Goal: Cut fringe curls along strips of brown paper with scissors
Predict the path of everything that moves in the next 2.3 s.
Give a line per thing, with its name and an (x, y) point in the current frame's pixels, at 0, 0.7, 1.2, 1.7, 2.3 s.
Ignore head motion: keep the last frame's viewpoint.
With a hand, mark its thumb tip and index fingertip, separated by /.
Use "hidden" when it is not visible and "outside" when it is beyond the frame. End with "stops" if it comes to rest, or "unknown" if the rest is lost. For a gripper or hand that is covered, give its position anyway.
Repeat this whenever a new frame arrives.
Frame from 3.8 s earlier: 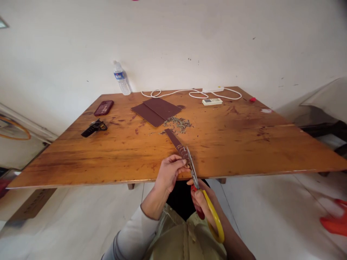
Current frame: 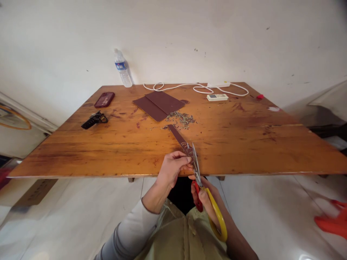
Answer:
right hand: (194, 185)/(188, 180) (188, 190)/(188, 185) (190, 204)/(189, 200) (192, 199)/(186, 191) (196, 195)/(190, 189)

